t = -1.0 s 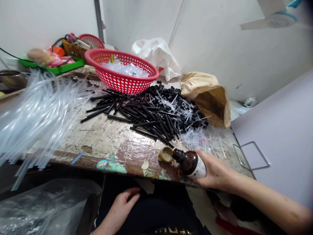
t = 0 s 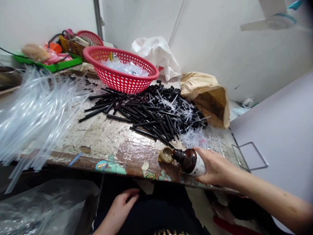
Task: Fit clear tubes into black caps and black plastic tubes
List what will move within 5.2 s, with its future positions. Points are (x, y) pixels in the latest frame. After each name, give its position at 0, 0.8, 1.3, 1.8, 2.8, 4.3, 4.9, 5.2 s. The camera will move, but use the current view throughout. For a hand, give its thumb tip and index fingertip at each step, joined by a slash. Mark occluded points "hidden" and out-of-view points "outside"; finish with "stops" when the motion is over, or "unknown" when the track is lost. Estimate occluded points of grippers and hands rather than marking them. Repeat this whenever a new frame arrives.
brown glass bottle: (190, 162) (190, 161) (191, 160) (191, 159) (185, 192) (196, 205) (196, 205) (190, 205)
translucent bottle stopper: hidden hidden hidden hidden hidden hidden (236, 195) (211, 184)
left hand: (138, 195)/(140, 190) (137, 195)/(141, 191) (138, 195)/(141, 191) (139, 196)/(141, 193) (193, 216)/(176, 182) outside/(191, 183) outside/(194, 183) (201, 233)/(192, 184)
right hand: (198, 174)/(190, 154) (198, 173)/(190, 151) (198, 173)/(190, 150) (196, 172)/(191, 152) (207, 232)/(193, 170) unknown

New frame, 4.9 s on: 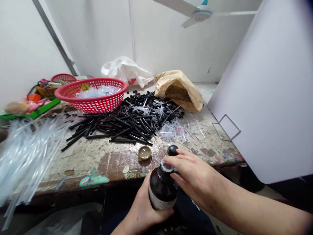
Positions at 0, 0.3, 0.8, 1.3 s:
translucent bottle stopper: (167, 165) (163, 165) (160, 165) (165, 165)
left hand: (172, 211)/(161, 170) (171, 210)/(160, 172) (168, 204)/(155, 168) (171, 205)/(159, 168)
right hand: (176, 173)/(164, 165) (162, 188)/(155, 162) (173, 152)/(173, 143) (178, 153)/(169, 140)

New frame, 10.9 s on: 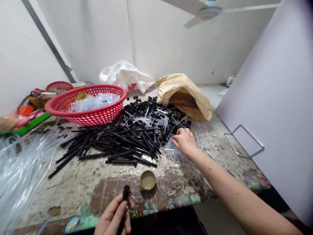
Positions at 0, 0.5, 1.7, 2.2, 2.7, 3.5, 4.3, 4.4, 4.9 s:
black plastic tube: (124, 207) (122, 210) (123, 200) (123, 204) (124, 207) (66, 187) (74, 191) stops
short clear tube: hidden (161, 149) (138, 179) (136, 183) (135, 189) hidden hidden hidden hidden
left hand: (128, 202)/(130, 192) (127, 204)/(126, 186) (127, 194)/(131, 179) (128, 198)/(132, 183) (129, 202)/(134, 184) (72, 184)/(73, 176) (113, 179)/(114, 174) (117, 180)/(117, 173) (115, 182)/(118, 174)
right hand: (172, 139)/(173, 142) (165, 150)/(162, 150) (145, 179)/(143, 180) (142, 183)/(139, 185) (139, 190)/(142, 201) (122, 156)/(123, 158) (168, 143)/(170, 146) (166, 144)/(169, 146) (171, 121)/(168, 122)

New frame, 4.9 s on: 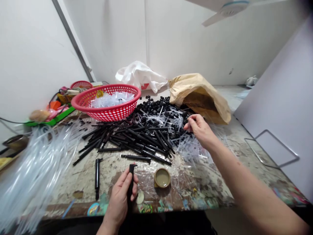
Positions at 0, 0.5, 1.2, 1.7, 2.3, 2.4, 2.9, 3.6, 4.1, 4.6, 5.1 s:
black plastic tube: (131, 184) (134, 185) (134, 188) (137, 190) (140, 188) (140, 189) (103, 180) (101, 184) stops
black plastic tube: (136, 159) (136, 159) (136, 159) (136, 159) (136, 159) (136, 159) (132, 160) (146, 176) (134, 177) (134, 187) (139, 191)
short clear tube: (185, 128) (162, 177) (146, 170) (148, 172) (147, 177) (146, 179) hidden hidden hidden hidden hidden
short clear tube: hidden hidden hidden hidden hidden hidden hidden hidden hidden (177, 125) (165, 175)
left hand: (133, 175)/(134, 168) (137, 178)/(138, 171) (136, 182)/(139, 171) (140, 184)/(142, 172) (144, 188)/(148, 180) (142, 188)/(148, 183) (105, 177)/(105, 170) (145, 183)/(146, 164) (138, 171)/(138, 167) (138, 173)/(139, 169) (143, 186)/(141, 173)
right hand: (188, 120)/(185, 121) (166, 175)/(166, 180) (152, 170)/(151, 173) (154, 172)/(152, 172) (152, 180)/(155, 189) (149, 181)/(152, 190) (139, 161)/(140, 161) (158, 168)/(155, 166) (178, 144)/(176, 146) (181, 123)/(180, 123) (168, 174)/(168, 177)

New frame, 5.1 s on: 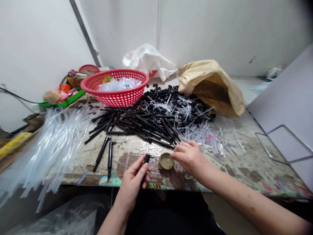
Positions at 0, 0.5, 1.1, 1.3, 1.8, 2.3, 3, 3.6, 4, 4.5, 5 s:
black plastic tube: (144, 168) (147, 172) (144, 169) (145, 170) (143, 169) (116, 154) (110, 157) stops
black plastic tube: hidden hidden hidden hidden hidden hidden (155, 148) (141, 158) (128, 153) (126, 177) (135, 168)
short clear tube: (169, 158) (163, 157) (156, 157) (155, 158) (151, 160) hidden hidden hidden hidden hidden hidden
short clear tube: hidden hidden hidden hidden hidden hidden hidden hidden (181, 119) (166, 149) (168, 159)
left hand: (149, 164)/(146, 154) (152, 166)/(153, 158) (149, 165)/(152, 159) (149, 167)/(153, 159) (149, 169)/(152, 159) (118, 154)/(118, 147) (149, 153)/(154, 138) (146, 151)/(144, 144) (130, 151)/(129, 144) (131, 167)/(131, 166) (139, 166)/(136, 153)
right hand: (173, 157)/(172, 160) (169, 156)/(167, 158) (162, 158)/(160, 159) (159, 160)/(158, 166) (153, 163)/(156, 171) (142, 138)/(144, 139) (150, 150)/(148, 150) (181, 131)/(184, 133) (185, 120)/(183, 120) (173, 148)/(169, 147) (173, 158)/(172, 160)

